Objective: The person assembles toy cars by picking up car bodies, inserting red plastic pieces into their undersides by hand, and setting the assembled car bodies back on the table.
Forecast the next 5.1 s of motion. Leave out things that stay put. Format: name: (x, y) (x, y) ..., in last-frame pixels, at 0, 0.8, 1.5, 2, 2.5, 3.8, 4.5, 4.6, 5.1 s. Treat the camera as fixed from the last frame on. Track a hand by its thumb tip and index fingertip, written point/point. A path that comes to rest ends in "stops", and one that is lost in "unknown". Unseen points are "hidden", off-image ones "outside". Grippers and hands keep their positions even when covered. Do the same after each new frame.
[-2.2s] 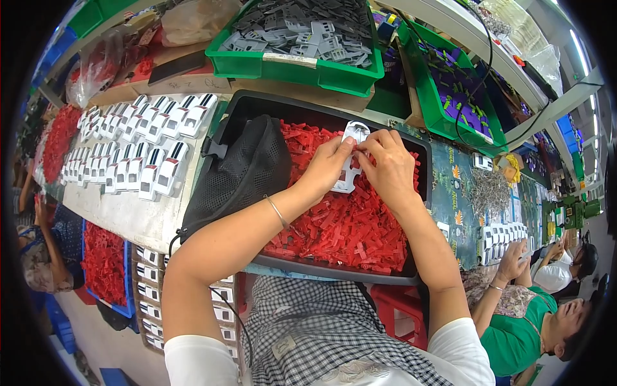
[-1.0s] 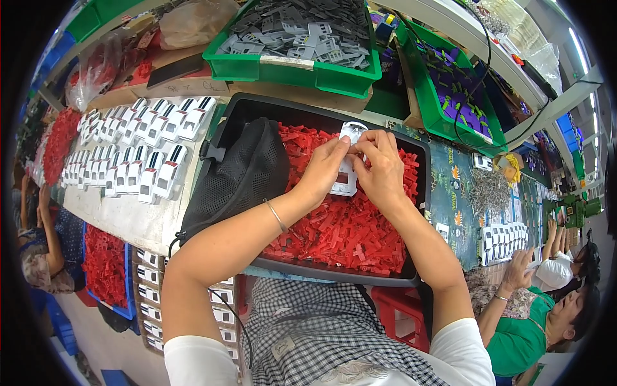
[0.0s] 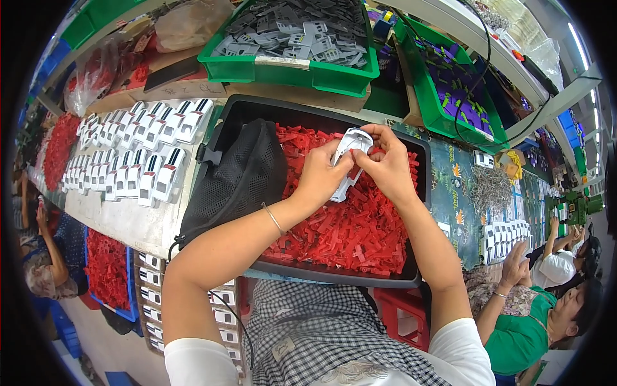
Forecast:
white toy car body: (349, 163) (349, 160) (183, 151) (189, 167) (163, 175) stops
white toy car body: (443, 232) (443, 232) (443, 232) (443, 230) (443, 238) (354, 159) (352, 156) (354, 155) (348, 158)
red plastic piece: hidden hidden hidden hidden hidden (375, 172) (349, 151) stops
left hand: (350, 155)/(351, 155) (349, 155)/(348, 151) (197, 166)/(181, 141) (196, 181)/(184, 160) (176, 169)/(162, 150) (350, 138)/(362, 147) (341, 136)/(355, 144) (344, 137)/(357, 145) (350, 144)/(356, 143)
right hand: (356, 152)/(362, 132) (354, 152)/(359, 133) (440, 207)/(444, 196) (436, 240)/(450, 226) (446, 247)/(458, 231) (378, 179)/(376, 170) (360, 161)/(361, 156) (362, 157)/(363, 151) (360, 151)/(369, 131)

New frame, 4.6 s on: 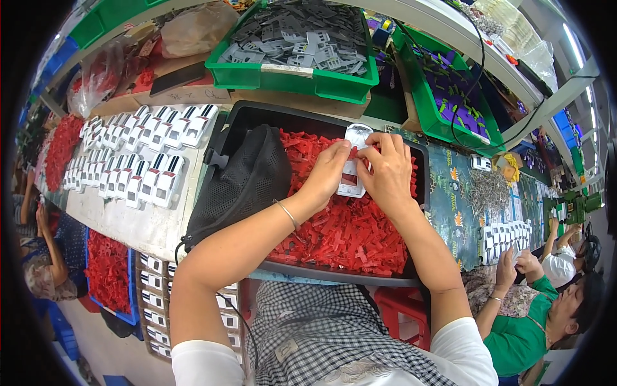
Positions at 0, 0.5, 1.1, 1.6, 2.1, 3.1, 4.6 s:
white toy car body: (354, 160) (348, 163) (354, 167) (354, 168) (248, 126) (179, 174) (157, 180)
white toy car body: hidden (447, 235) (447, 235) (447, 235) (447, 235) (446, 233) (325, 147)
left hand: (345, 142)/(357, 150) (350, 148)/(356, 148) (355, 156)/(354, 156) (354, 160)/(354, 156) (249, 140)/(247, 115) (190, 183)/(177, 163) (330, 123)/(342, 133)
right hand: (362, 161)/(363, 156) (360, 156)/(369, 136) (360, 157)/(363, 138) (358, 157)/(362, 141) (430, 182)/(436, 167) (440, 247)/(455, 232) (366, 190)/(369, 186)

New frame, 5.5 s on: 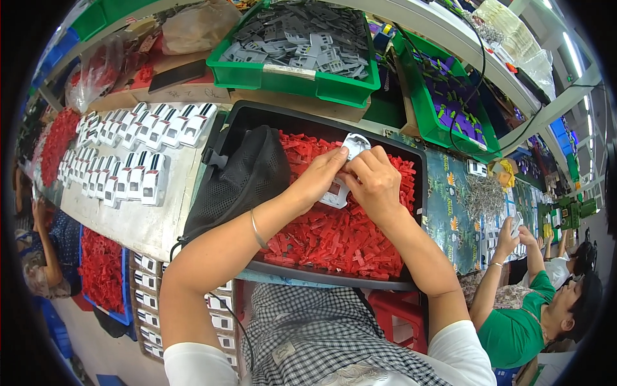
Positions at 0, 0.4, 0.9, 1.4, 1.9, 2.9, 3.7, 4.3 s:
left hand: (343, 148)/(355, 160) (341, 146)/(354, 154) (347, 148)/(356, 152) (349, 152)/(356, 150) (343, 151)/(353, 147) (341, 152)/(350, 148) (346, 161)/(346, 163) (344, 166)/(344, 165)
right hand: (349, 172)/(350, 169) (352, 171)/(351, 164) (354, 164)/(356, 158) (355, 163)/(358, 156) (352, 167)/(351, 160) (349, 165)/(351, 158) (351, 160)/(361, 139) (351, 163)/(357, 142)

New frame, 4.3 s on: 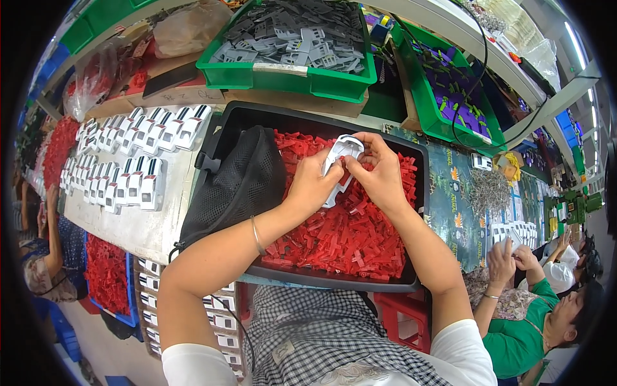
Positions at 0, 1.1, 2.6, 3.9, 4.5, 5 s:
white toy car body: (340, 169) (264, 121) hidden hidden (156, 175) (156, 175)
white toy car body: hidden hidden (448, 239) (309, 144) (331, 160) (330, 160)
red plastic piece: hidden hidden hidden (351, 135) (335, 150) (334, 152)
left hand: (341, 164)/(341, 163) (252, 111)/(267, 106) (303, 129)/(315, 107) (290, 110)/(317, 112) (317, 130)/(337, 135) (329, 145)/(334, 141)
right hand: (347, 161)/(354, 139) (357, 186)/(358, 170) (289, 211)/(290, 203) (354, 145)/(358, 140) (344, 161)/(348, 154) (344, 156)/(364, 133)

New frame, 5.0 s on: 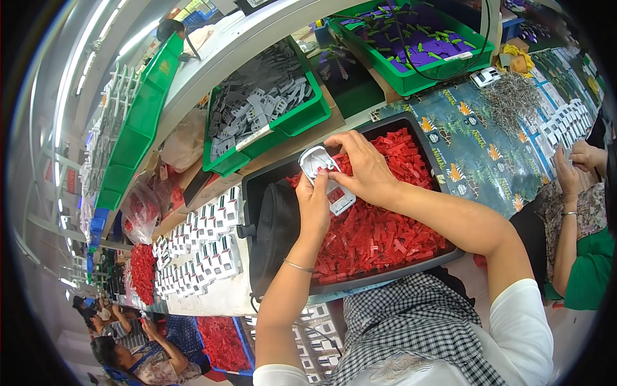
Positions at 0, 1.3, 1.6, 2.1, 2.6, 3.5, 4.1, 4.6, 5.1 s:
white toy car body: (327, 180) (336, 181) (334, 184) (332, 183) (232, 215) (237, 253) hidden hidden hidden
white toy car body: hidden (487, 185) (487, 185) (487, 185) (487, 185) (487, 185) (487, 185) (479, 186) (289, 171)
left hand: (321, 169)/(326, 162) (332, 171)/(332, 162) (331, 174)/(332, 162) (333, 178)/(330, 170) (239, 226)/(225, 213) (247, 256)/(229, 247) (321, 185)/(323, 160) (468, 196)/(488, 180) (267, 169)/(296, 149)
right hand: (334, 171)/(333, 146) (336, 168)/(336, 150) (335, 167)/(331, 146) (334, 170)/(334, 151) (361, 219)/(349, 207) (371, 227)/(360, 217) (342, 236)/(335, 233) (327, 213)/(327, 204) (326, 171)/(323, 166)

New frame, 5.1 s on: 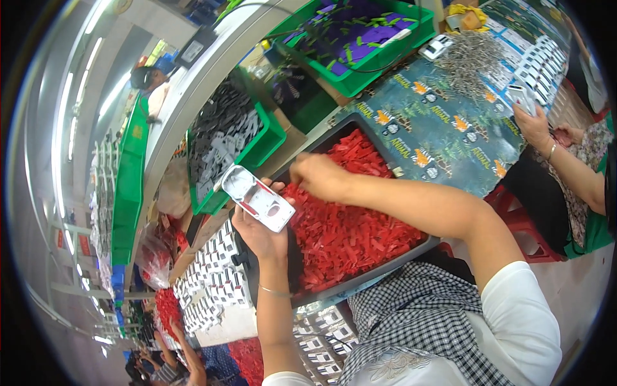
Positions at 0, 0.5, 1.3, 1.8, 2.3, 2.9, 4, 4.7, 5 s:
white toy car body: (257, 198) (301, 198) (301, 203) (306, 205) (308, 203) (255, 213) (261, 273) (270, 285) (270, 285)
red plastic piece: (293, 185) (293, 195) (295, 195) (299, 196) (302, 197) (249, 219) hidden hidden hidden
left hand: (238, 200)/(259, 177) (277, 195)/(293, 183) (293, 194)/(297, 186) (298, 196)/(303, 190) (301, 196)/(304, 190) (243, 219)/(244, 214) (263, 278)/(246, 274) (219, 272)/(211, 270) (221, 273)/(215, 270)
right hand: (301, 185)/(297, 181) (304, 195)/(302, 192) (299, 195)/(286, 173) (299, 192)/(290, 174) (301, 192)/(294, 176) (312, 209)/(306, 195) (337, 213)/(331, 205) (341, 222)/(338, 212) (340, 217)/(336, 207)

